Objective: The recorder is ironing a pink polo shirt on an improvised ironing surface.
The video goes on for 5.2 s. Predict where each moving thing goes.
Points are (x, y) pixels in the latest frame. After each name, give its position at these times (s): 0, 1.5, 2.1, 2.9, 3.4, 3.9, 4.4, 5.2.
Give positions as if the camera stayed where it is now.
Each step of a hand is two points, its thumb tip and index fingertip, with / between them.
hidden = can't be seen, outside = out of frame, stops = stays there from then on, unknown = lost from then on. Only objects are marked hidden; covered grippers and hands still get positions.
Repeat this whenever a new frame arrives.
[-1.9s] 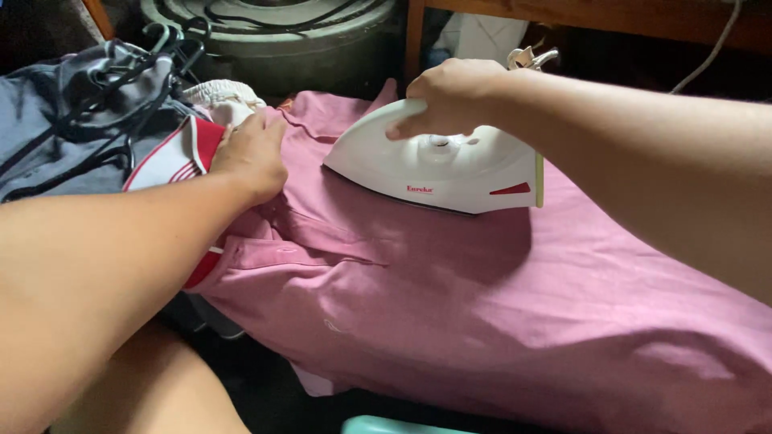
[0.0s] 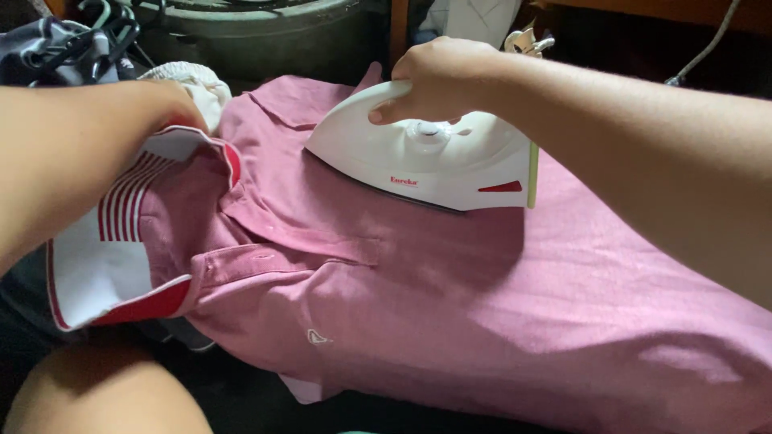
white electric iron: (425, 154) (323, 123) (315, 147) (471, 217) (623, 259) (387, 208) (418, 188) (602, 199)
pink polo shirt: (434, 277) (419, 257) (420, 267) (423, 287) (413, 276) (432, 289) (421, 277) (419, 268)
left hand: (88, 130)/(65, 147) (141, 112)/(145, 137) (179, 165)/(175, 178) (143, 162)/(142, 172) (170, 185)/(173, 198) (188, 176)/(180, 185) (179, 211)/(164, 216) (190, 219)/(189, 186)
right hand: (374, 122)/(417, 110) (264, 65)/(291, 73) (257, 96)/(294, 100) (430, 176)/(435, 147) (586, 224)/(573, 190) (337, 174)/(343, 155) (376, 155)/(375, 140) (564, 192)/(585, 152)

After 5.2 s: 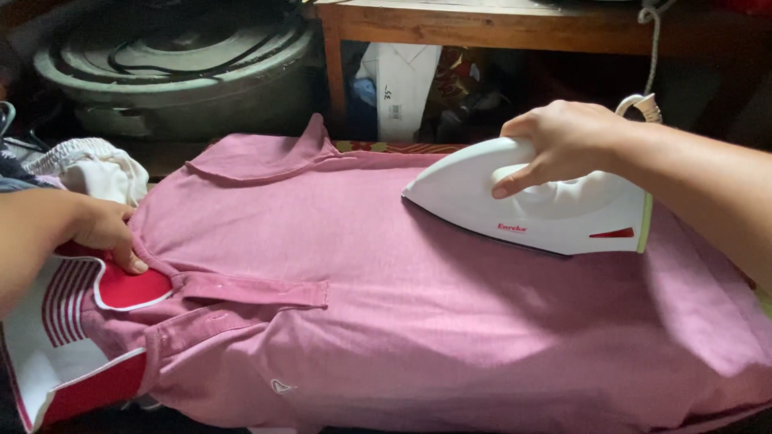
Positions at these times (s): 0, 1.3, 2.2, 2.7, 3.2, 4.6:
white electric iron: (531, 203) (356, 190) (448, 166) (440, 172) (439, 177) (441, 166)
left hand: (140, 273)/(137, 239) (129, 274)/(139, 238) (127, 271)/(142, 239) (129, 269)/(142, 235) (131, 273)/(144, 236) (307, 212)/(287, 173)
right hand: (496, 201)/(511, 163) (303, 152)/(321, 144) (405, 126)/(419, 108) (397, 132)/(411, 129) (396, 140)/(415, 138) (398, 124)/(424, 123)

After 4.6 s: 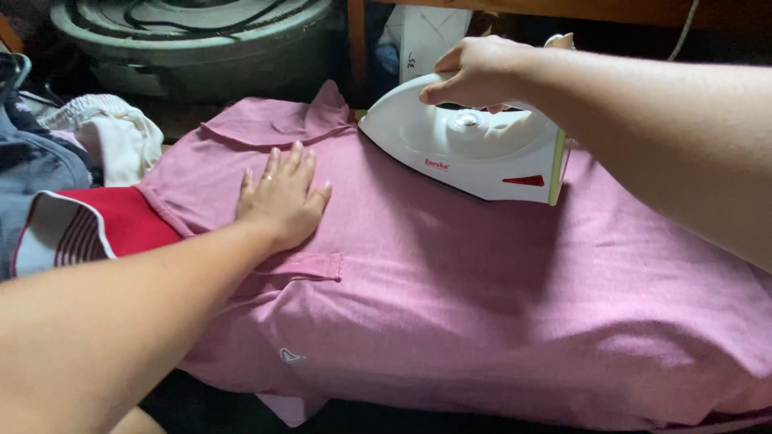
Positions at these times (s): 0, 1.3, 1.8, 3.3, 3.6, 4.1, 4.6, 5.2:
white electric iron: (464, 145) (539, 195) (703, 183) (577, 251) (690, 250) outside (647, 238) (540, 203)
pink polo shirt: (398, 265) (418, 282) (420, 279) (418, 290) stops
left hand: (327, 186)/(308, 147) (342, 195)/(324, 159) (343, 194)/(323, 158) (334, 189)/(322, 160) (336, 191)/(322, 162) (341, 195)/(324, 163) (334, 190)/(325, 161) (335, 193)/(326, 161)
right hand: (423, 99)/(450, 100) (494, 155)/(521, 119) (660, 146)/(684, 115) (524, 228)/(542, 206) (652, 224)/(649, 203) outside (607, 204)/(604, 176) (488, 152)/(515, 136)

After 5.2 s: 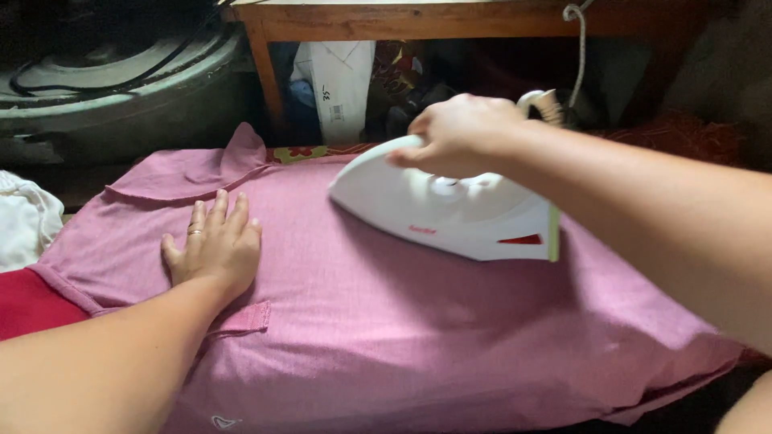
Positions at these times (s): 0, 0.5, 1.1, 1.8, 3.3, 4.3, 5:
white electric iron: (446, 205) (616, 170) (672, 175) (588, 158) (459, 170) (359, 171) (376, 175)
pink polo shirt: (362, 304) (360, 299) (361, 299) (364, 294) (354, 292) stops
right hand: (387, 165)/(415, 145) (572, 124)/(593, 113) (640, 130)/(667, 124) (545, 116)/(569, 111) (408, 136)/(437, 127) (297, 131)/(346, 134) (315, 126)/(373, 138)

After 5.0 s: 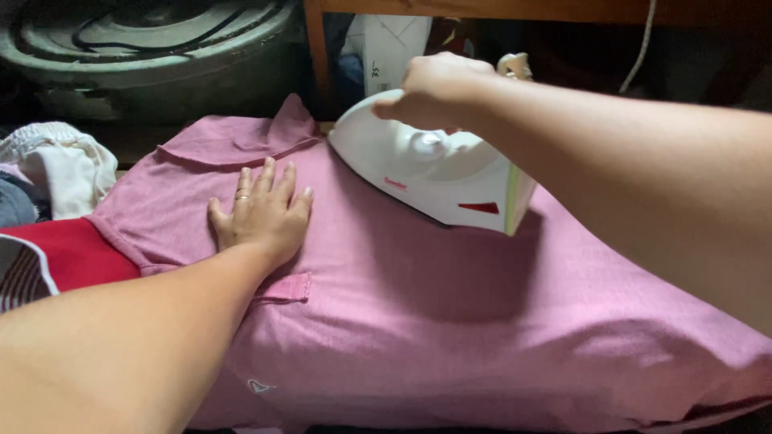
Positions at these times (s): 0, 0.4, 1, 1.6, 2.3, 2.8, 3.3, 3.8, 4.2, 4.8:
white electric iron: (428, 165) (566, 174) (719, 169) (531, 182) (448, 252) (637, 233) (676, 222) (553, 211) (425, 180) (595, 171)
pink polo shirt: (386, 283) (393, 282) (391, 284) (391, 284) (387, 308) (388, 282) stops
left hand: (307, 195)/(289, 164) (308, 202)/(285, 167) (310, 204)/(287, 169) (299, 196)/(277, 161) (293, 203)/(279, 175) (293, 204)/(278, 171) (293, 203)/(276, 170) (292, 203)/(277, 169) (283, 199)/(263, 163) (283, 200)/(260, 164)
right hand: (374, 110)/(429, 128) (519, 116)/(550, 125) (687, 122)/(729, 127) (485, 152)/(501, 131) (415, 256)/(427, 202) (609, 231)/(603, 185) (658, 223)/(651, 184) (525, 205)/(532, 154) (391, 178)/(412, 136) (562, 160)/(577, 124)

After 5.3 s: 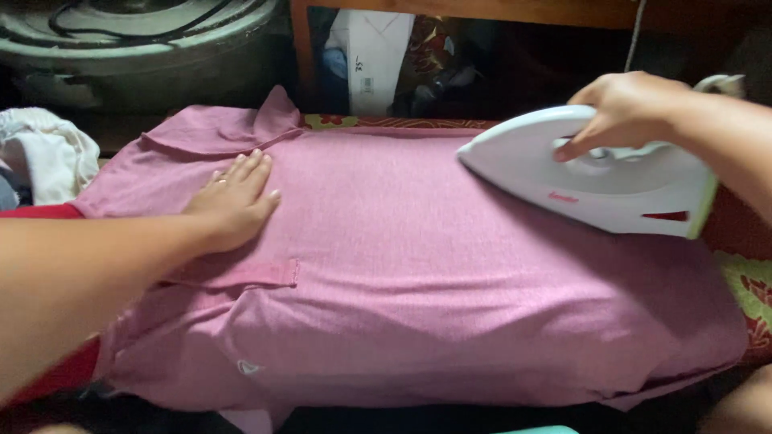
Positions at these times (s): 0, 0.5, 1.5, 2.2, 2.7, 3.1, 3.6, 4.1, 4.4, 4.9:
white electric iron: (589, 172) (423, 186) (256, 208) (263, 218) (377, 219) (320, 219) (297, 214) (309, 210) (264, 210) (258, 194)
pink polo shirt: (376, 265) (375, 276) (365, 283) (372, 297) (375, 294) (372, 297) (373, 287) (370, 285) (370, 286) (371, 280)
left hand: (276, 193)/(267, 154) (271, 203)/(268, 161) (74, 237)/(94, 212) (94, 243)/(114, 200) (99, 241)/(123, 203) (97, 247)/(117, 204) (118, 243)/(96, 196) (90, 280)/(109, 183) (103, 267)/(113, 193) (106, 193)/(99, 225)
right hand: (563, 163)/(570, 134) (389, 146)/(402, 131) (179, 177)/(195, 170) (190, 188)/(211, 179) (320, 194)/(330, 170) (262, 196)/(262, 173) (243, 196)/(238, 172) (259, 191)/(248, 173) (201, 193)/(198, 165) (187, 169)/(198, 152)

